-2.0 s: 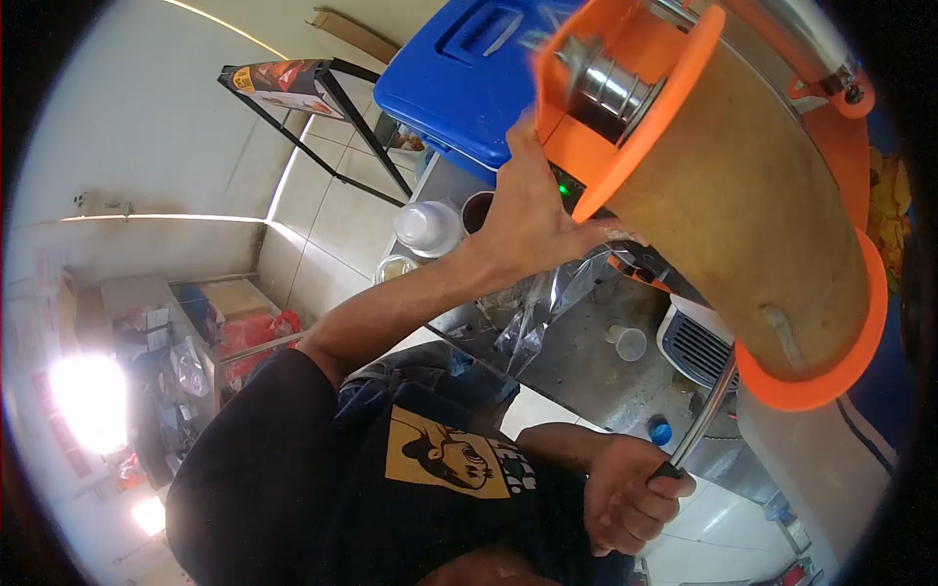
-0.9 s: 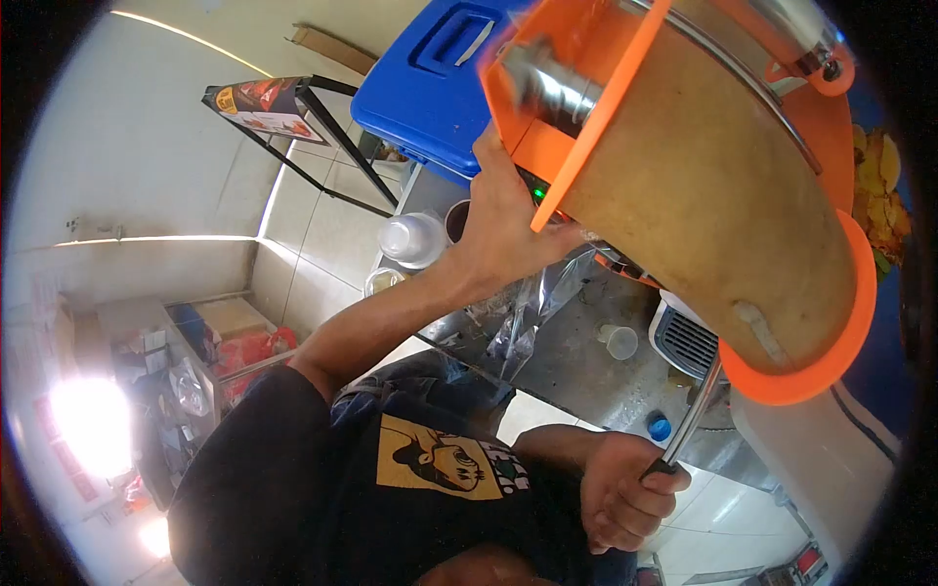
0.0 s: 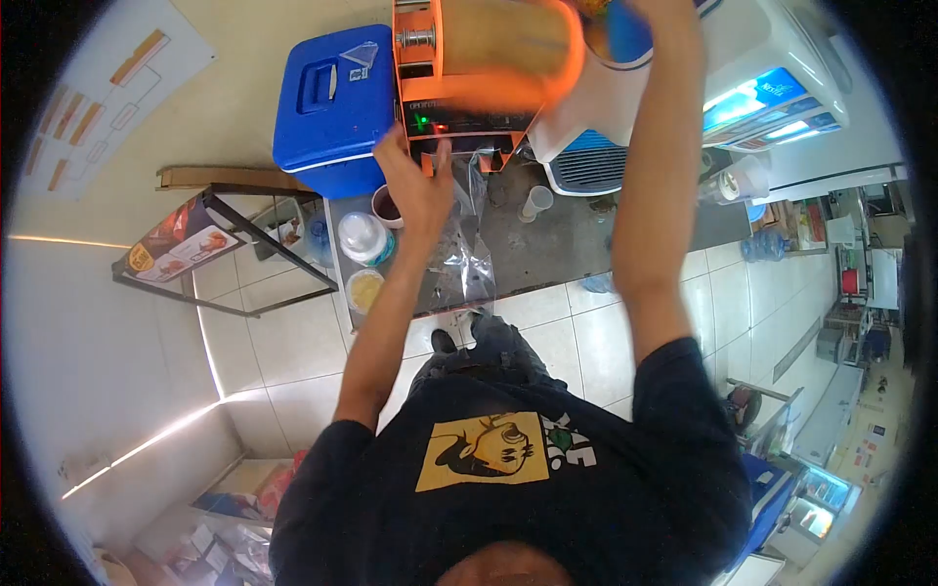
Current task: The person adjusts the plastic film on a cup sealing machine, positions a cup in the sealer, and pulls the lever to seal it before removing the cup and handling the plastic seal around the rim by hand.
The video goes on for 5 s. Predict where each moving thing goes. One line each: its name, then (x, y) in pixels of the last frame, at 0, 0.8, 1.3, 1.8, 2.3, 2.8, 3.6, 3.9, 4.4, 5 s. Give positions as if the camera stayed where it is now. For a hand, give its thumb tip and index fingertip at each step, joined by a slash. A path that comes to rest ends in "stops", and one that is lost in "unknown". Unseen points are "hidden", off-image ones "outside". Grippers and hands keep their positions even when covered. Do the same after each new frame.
metal cup holder tray: (463, 152) (465, 154) (447, 160) (436, 174) (428, 168) (433, 143) (439, 142) (449, 157) (454, 154) (458, 150)
clear plastic sealing film: (469, 212) (466, 192) (483, 188) hidden hidden hidden hidden (476, 208) (474, 177) (474, 175)
left hand: (448, 160)/(409, 140) (432, 157)/(433, 160) (443, 167)/(438, 166) (440, 177)/(430, 178) (441, 177)/(427, 176) (437, 152)/(435, 152) (438, 157)/(445, 158) (446, 172)/(445, 172) (447, 172)/(450, 175) (448, 164)/(448, 163)
right hand: outside (489, 158)/(485, 158) (507, 168)/(504, 170) (484, 154)/(497, 138) (468, 146)/(480, 123) (468, 144)/(479, 122) (448, 140)/(454, 121) (437, 115)/(446, 85) outside outside

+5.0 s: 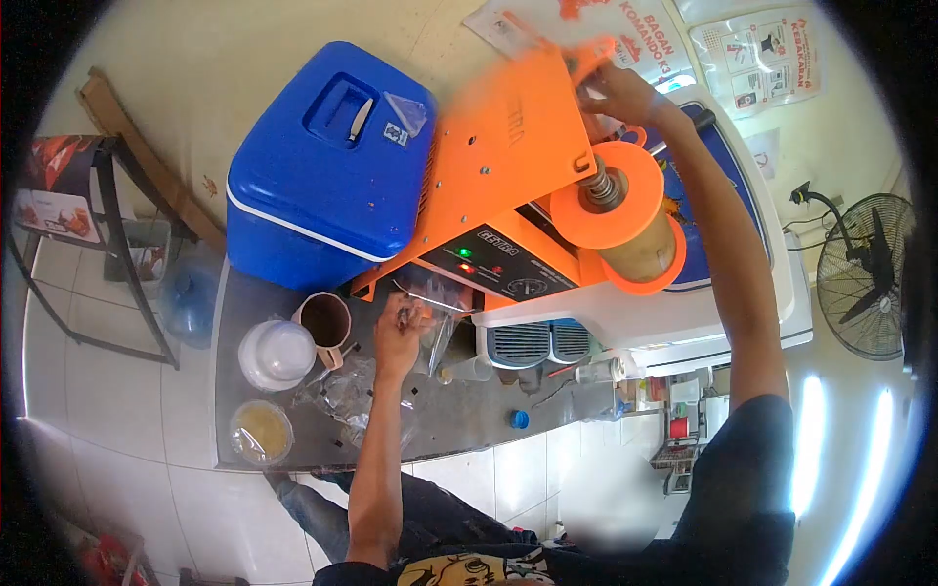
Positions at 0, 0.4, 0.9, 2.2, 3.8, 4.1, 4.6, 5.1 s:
clear plastic cup of yellow fruit: hidden hidden (444, 301) (449, 313) (439, 309) (439, 311) (450, 316) (440, 326)
metal cup holder tray: (435, 290) (432, 300) (429, 331) (436, 352) stops
clear plastic sealing film: (437, 325) (434, 337) (436, 371) (438, 416) (450, 385) (450, 385) (450, 385) (461, 395)
film take-up roller with orange ends: (589, 81) (595, 86) hidden hidden (605, 121) hidden hidden hidden
left hand: (421, 303)/(416, 300) (415, 330)/(411, 329) (409, 380)/(406, 369) (426, 428)/(420, 423) (380, 321)/(406, 311) (383, 328)/(409, 317) (393, 339)/(420, 325) (387, 360)/(405, 343)
right hand: (580, 104)/(582, 71) (598, 101)/(592, 67) (619, 104)/(610, 92) (470, 380)/(466, 384) (596, 96)/(602, 96) (608, 112)/(614, 108) (614, 337)/(605, 328) (497, 340)/(502, 329)

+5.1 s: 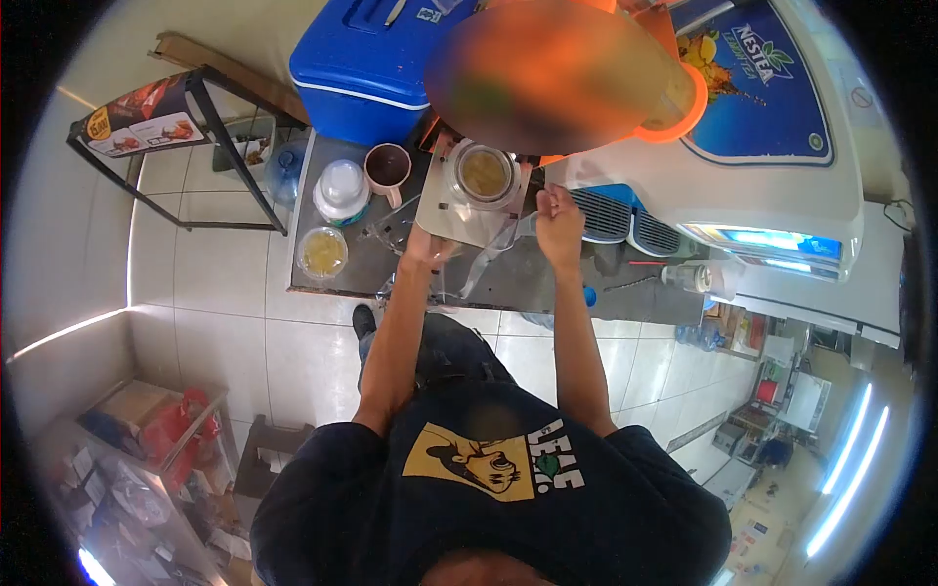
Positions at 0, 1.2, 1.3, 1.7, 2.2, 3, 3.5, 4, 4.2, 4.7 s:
clear plastic cup of yellow fruit: (484, 171) (487, 172) (487, 172) (484, 169) (489, 165) (508, 154) (517, 149) (525, 153) stops
left hand: (432, 197)/(454, 187) (413, 240)/(419, 233) (425, 216)/(428, 202) (453, 175)/(466, 165) (453, 166)/(468, 158) (467, 190)/(448, 154) (506, 207)/(500, 149) (510, 200)/(504, 151) stops
right hand: (538, 190)/(550, 184) (522, 198)/(528, 193) (521, 185)/(528, 181) (516, 185)/(523, 175) (503, 159)/(515, 163) (530, 165)/(527, 164) (531, 171)/(527, 174) (535, 183)/(529, 192) (533, 184)/(530, 193) (538, 168)/(534, 167)

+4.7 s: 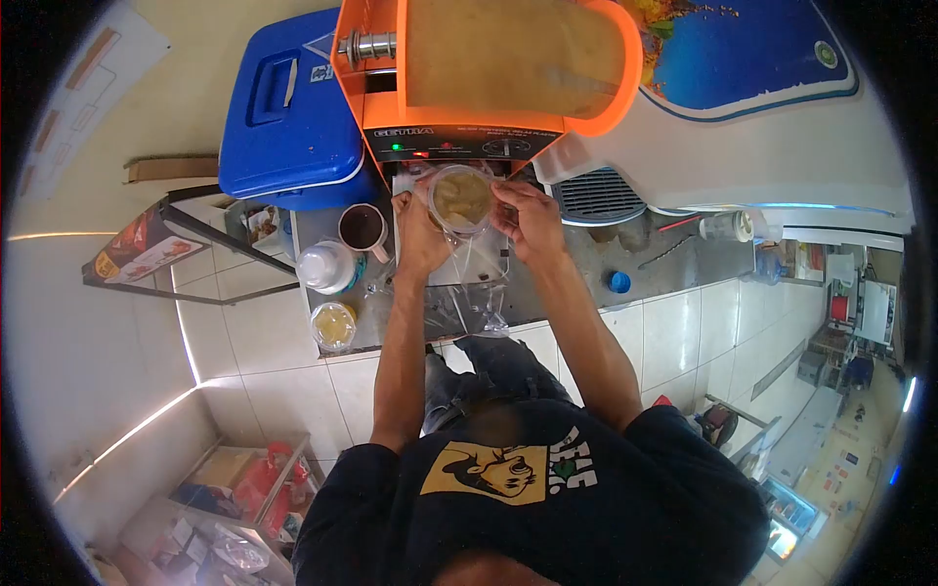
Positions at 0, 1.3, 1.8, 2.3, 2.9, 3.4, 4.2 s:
left hand: (476, 226)/(449, 177) (479, 221)/(446, 178) (468, 220)/(438, 178) (472, 217)/(439, 176) (473, 221)/(434, 177) (474, 222)/(435, 182) (470, 217)/(423, 185)
right hand: (498, 187)/(496, 186) (506, 189)/(500, 186) (491, 206)/(492, 205) (493, 210)/(494, 210) (493, 213)/(492, 214) (493, 212)/(488, 220) outside

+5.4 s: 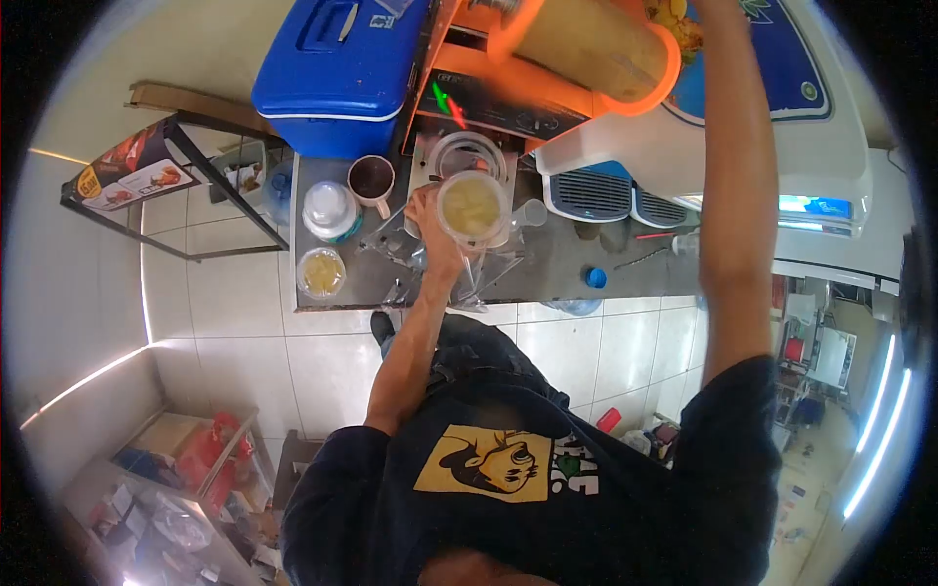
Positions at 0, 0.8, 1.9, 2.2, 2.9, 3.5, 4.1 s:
clear plastic cup of yellow fruit: hidden (454, 222) (445, 205) (451, 209) (449, 211) (445, 230) (439, 233)
clear plastic sealing film: hidden (474, 273) (466, 269) (468, 276) (469, 289) (479, 284) (485, 241)

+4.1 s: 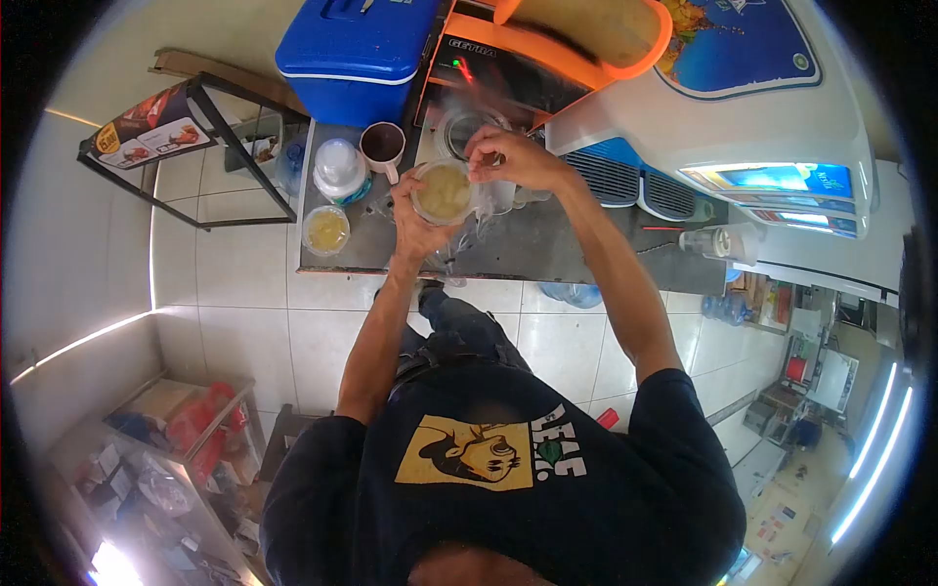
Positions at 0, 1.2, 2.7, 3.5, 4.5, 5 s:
clear plastic cup of yellow fruit: (443, 192) hidden (433, 180) (436, 181) (435, 173) (441, 166)
clear plastic sealing film: (488, 202) (492, 198) (473, 222) (484, 202) (479, 197) (485, 202)
right hand: (472, 177)/(470, 165) (466, 165)/(463, 158) (473, 198)/(473, 187) (496, 150)/(495, 154) (472, 158)/(463, 146) (480, 162)/(481, 151)

